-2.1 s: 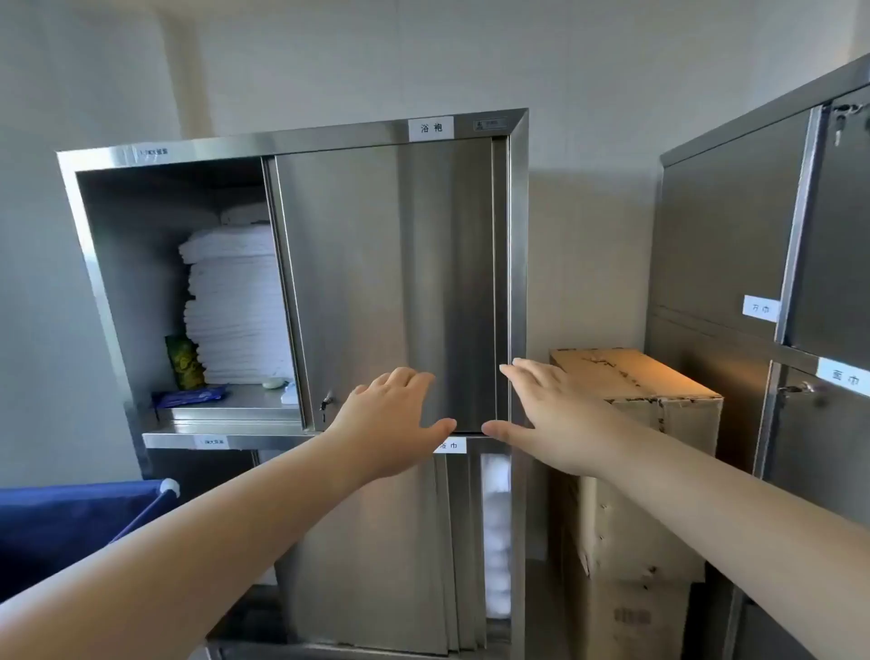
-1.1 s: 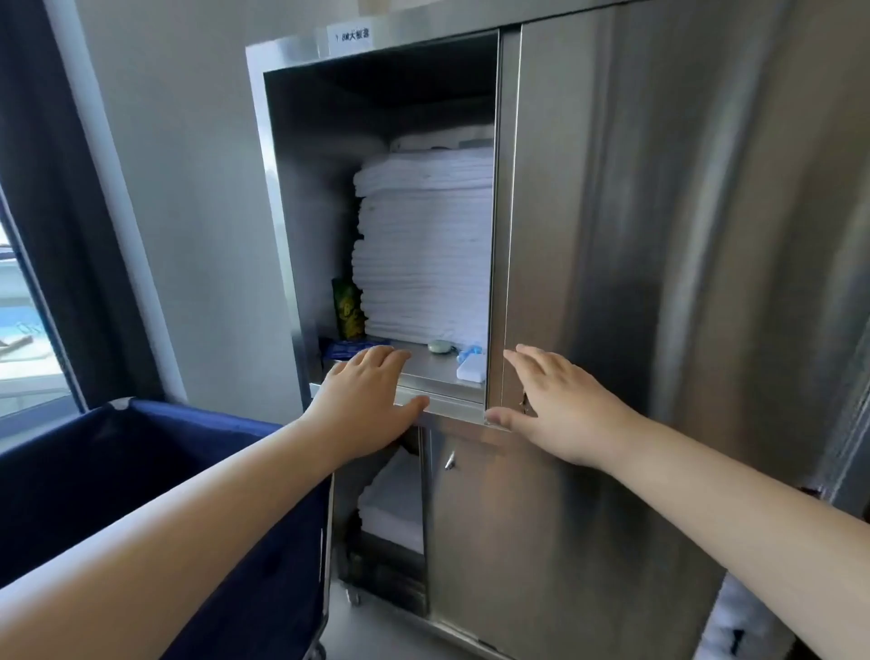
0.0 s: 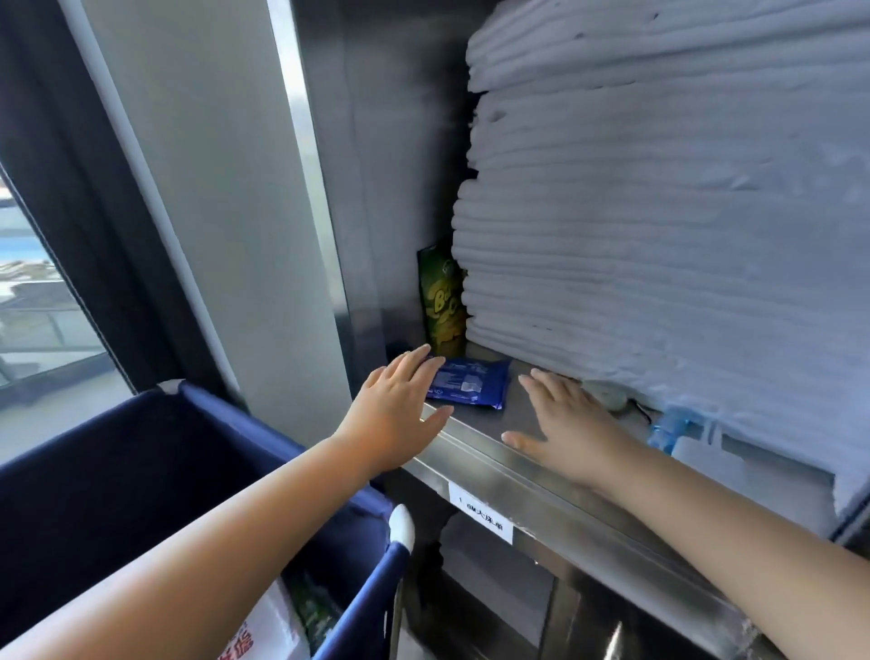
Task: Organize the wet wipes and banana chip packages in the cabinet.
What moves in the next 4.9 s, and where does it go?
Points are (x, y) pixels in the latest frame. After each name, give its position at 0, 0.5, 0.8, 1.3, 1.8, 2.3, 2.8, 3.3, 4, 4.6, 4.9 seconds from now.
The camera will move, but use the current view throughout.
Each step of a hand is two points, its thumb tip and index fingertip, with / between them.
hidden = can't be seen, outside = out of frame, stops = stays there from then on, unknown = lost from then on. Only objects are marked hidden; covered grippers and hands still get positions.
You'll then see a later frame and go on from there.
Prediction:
blue wet wipes pack: (465, 381) (465, 381) (451, 379) (454, 378) (472, 391) (481, 398) (476, 388) (482, 373) (517, 350) (476, 349) (472, 376)
left hand: (453, 397)/(443, 346) (446, 385)/(446, 355) (451, 383)/(453, 358) (454, 384)/(456, 358) (473, 400)/(479, 371) (471, 401)/(489, 373) (499, 435)/(507, 388) (500, 391)/(525, 382) (522, 339)/(552, 328) (475, 355)/(483, 327) (433, 387)/(455, 359)
right hand: (499, 424)/(521, 362) (473, 396)/(482, 359) (468, 395)/(471, 361) (472, 396)/(473, 367) (488, 420)/(493, 383) (546, 424)/(523, 408) (540, 403)/(532, 403) (545, 382)/(548, 381) (516, 371)/(528, 337) (467, 383)/(480, 330) (465, 405)/(468, 366)

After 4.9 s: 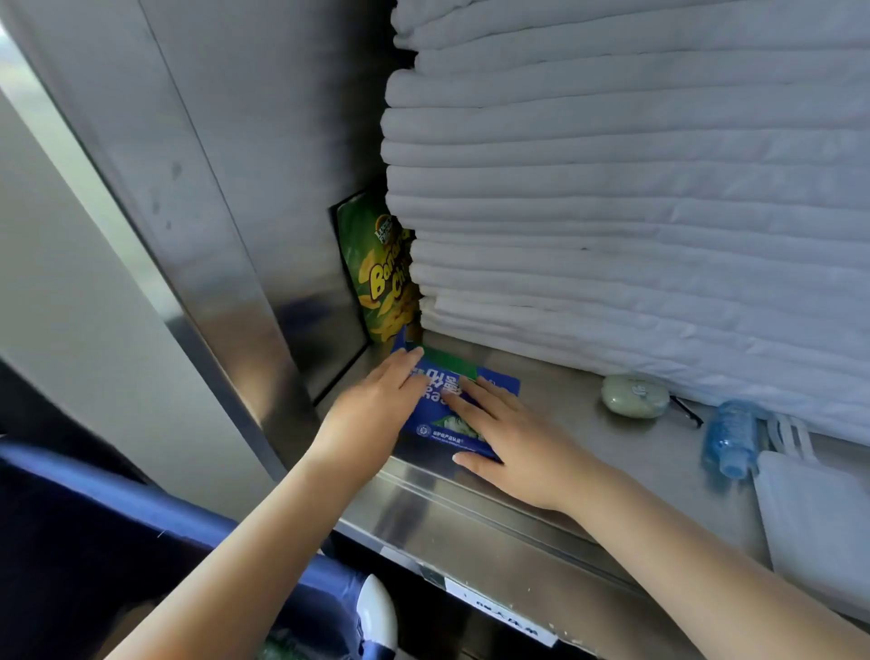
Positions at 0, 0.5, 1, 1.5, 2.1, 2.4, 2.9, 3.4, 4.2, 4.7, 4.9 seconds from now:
blue wet wipes pack: (451, 399) (437, 407) (435, 408) (454, 419) (469, 429) (478, 422) (465, 401) (478, 393) (468, 392) stops
green banana chips bag: (377, 267) (377, 267) (377, 267) (377, 267) (377, 267) (377, 267) (377, 267) (377, 267) (377, 267) (393, 274) (392, 278)
left hand: (393, 424)/(421, 376) (437, 397)/(427, 360) (441, 405)/(434, 362) (461, 387)/(450, 352) (476, 412)/(436, 360) (514, 455)/(478, 384) (450, 416)/(451, 370) (458, 380)/(465, 347) (398, 297)/(388, 259) (367, 243)/(361, 187) (360, 238)/(368, 213)
right hand: (451, 453)/(443, 385) (468, 427)/(462, 377) (471, 418)/(463, 374) (475, 430)/(480, 413) (471, 389)/(451, 365) (506, 414)/(499, 368) (499, 408)/(479, 374) (494, 403)/(490, 381) (491, 402)/(472, 366) stops

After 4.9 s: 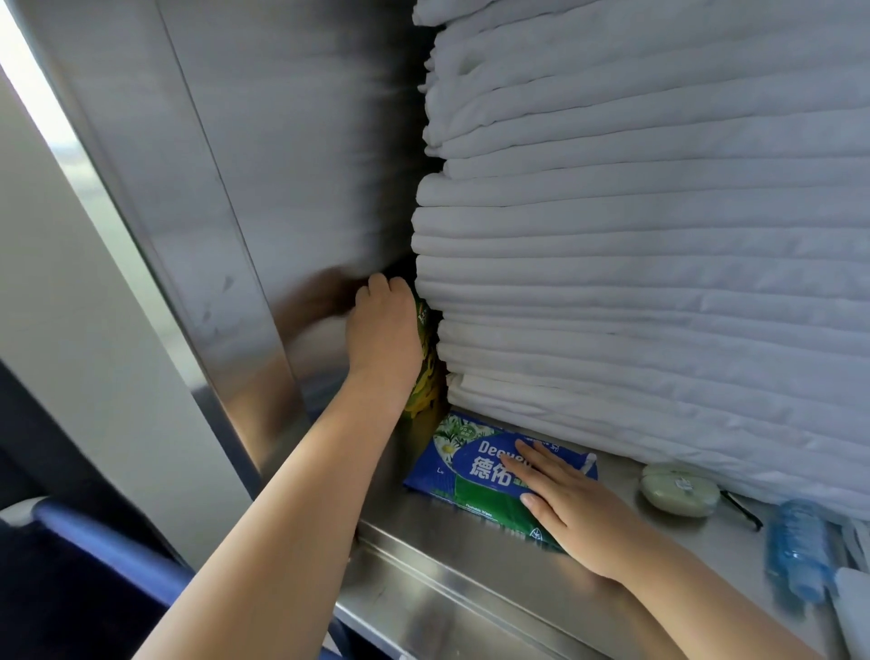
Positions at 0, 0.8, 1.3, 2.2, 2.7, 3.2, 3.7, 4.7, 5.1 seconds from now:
green banana chips bag: (419, 357) (389, 473) (450, 463) (573, 442) (523, 428) (506, 450) (516, 471) (511, 482) (488, 469)
left hand: (389, 321)/(397, 298) (407, 310)/(423, 300) (518, 362)/(540, 366) (538, 390)/(565, 385) (469, 455)/(480, 395) (457, 459)/(445, 434) (467, 485)/(452, 447) (511, 475)/(503, 434) (479, 457)/(480, 424)
right hand: (520, 490)/(499, 447) (523, 488)/(511, 433) (557, 481)/(553, 415) (545, 488)/(578, 393) (525, 512)/(543, 418) (528, 519)/(532, 436) (544, 525)/(534, 451) (540, 527)/(539, 456) (513, 507)/(515, 443)

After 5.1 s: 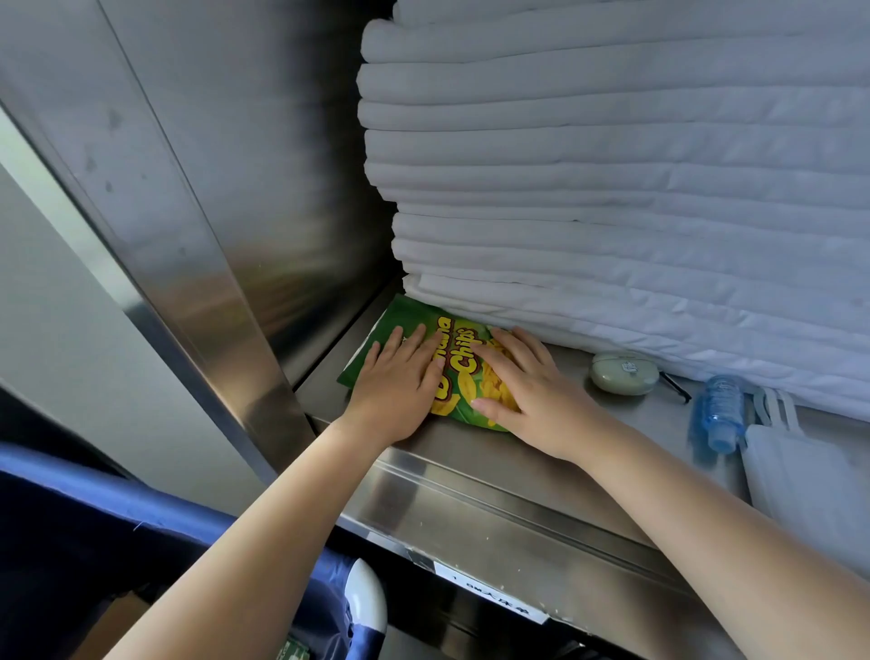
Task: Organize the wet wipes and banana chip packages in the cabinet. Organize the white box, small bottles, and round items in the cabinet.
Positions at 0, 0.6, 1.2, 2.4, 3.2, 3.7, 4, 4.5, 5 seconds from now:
green banana chips bag: (449, 365) (412, 350) (419, 349) (402, 348) stops
white box-shaped power bank: (809, 490) (809, 490) (809, 490) (809, 490) (809, 490) (809, 490) (807, 517) (822, 493) (783, 489)
left hand: (439, 355)/(439, 325) (395, 334)/(400, 311) (430, 339)/(423, 311) (681, 452)/(691, 411) (678, 467)/(690, 423) (751, 511)/(722, 439) (770, 520)/(749, 462) (744, 527)/(756, 424) (701, 497)/(722, 418)
right hand: (472, 397)/(474, 340) (435, 379)/(441, 326) (455, 397)/(459, 334) (756, 489)/(809, 436) (792, 517)/outside (851, 522)/outside (860, 521)/(863, 472) (850, 514)/outside (832, 517)/(861, 451)

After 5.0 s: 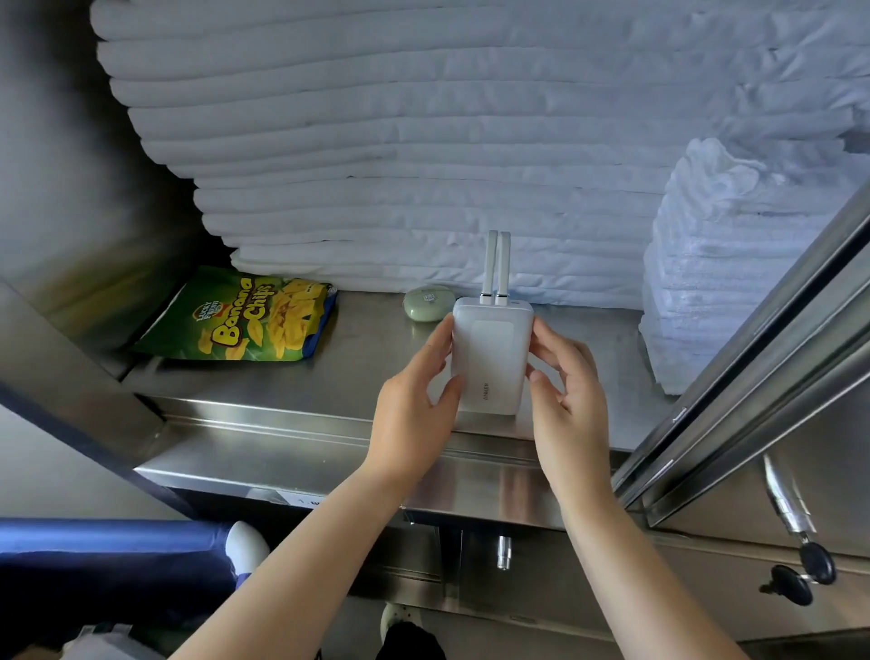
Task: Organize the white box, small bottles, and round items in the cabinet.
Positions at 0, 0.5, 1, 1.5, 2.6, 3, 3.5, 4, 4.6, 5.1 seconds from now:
white box-shaped power bank: (491, 355) (381, 325) (348, 279) (347, 274) stops
pale green oval case: (428, 303) (428, 303) (428, 303) (422, 302) (402, 301) stops
small blue bottle: (495, 312) (495, 312) (495, 312) (495, 312) (495, 312) (494, 317) (492, 309) (480, 299) (469, 295) (451, 287)
left hand: (459, 380)/(449, 313) (379, 362)/(337, 289) (337, 312)/(310, 252) (342, 314)/(311, 250) (357, 328)/(360, 312) (362, 331)/(366, 309) stops
right hand: (533, 370)/(533, 316) (426, 341)/(414, 297) (387, 301)/(374, 259) (437, 309)/(432, 287) (419, 326)/(416, 286) (488, 340)/(496, 302) (510, 319)/(515, 301) (507, 289)/(495, 261) (477, 312)/(484, 306) (457, 304)/(473, 297)

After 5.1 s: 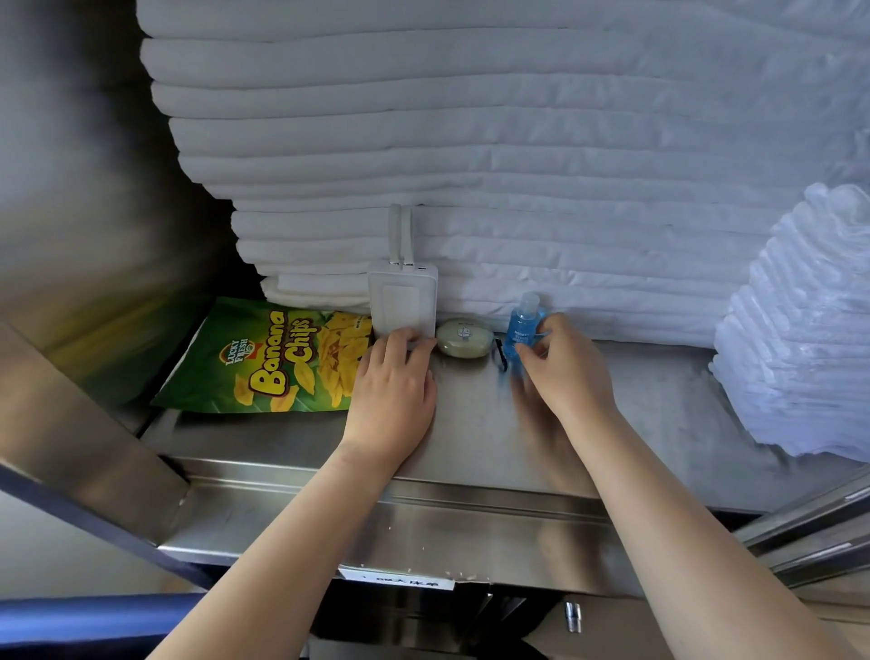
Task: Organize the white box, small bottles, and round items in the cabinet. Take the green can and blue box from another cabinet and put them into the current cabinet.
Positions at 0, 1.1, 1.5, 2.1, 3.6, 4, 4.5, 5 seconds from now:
small blue bottle: (525, 327) (596, 385) hidden hidden hidden hidden hidden hidden
left hand: (419, 375)/(424, 345) outside unknown
right hand: (521, 341)/(536, 334) outside unknown

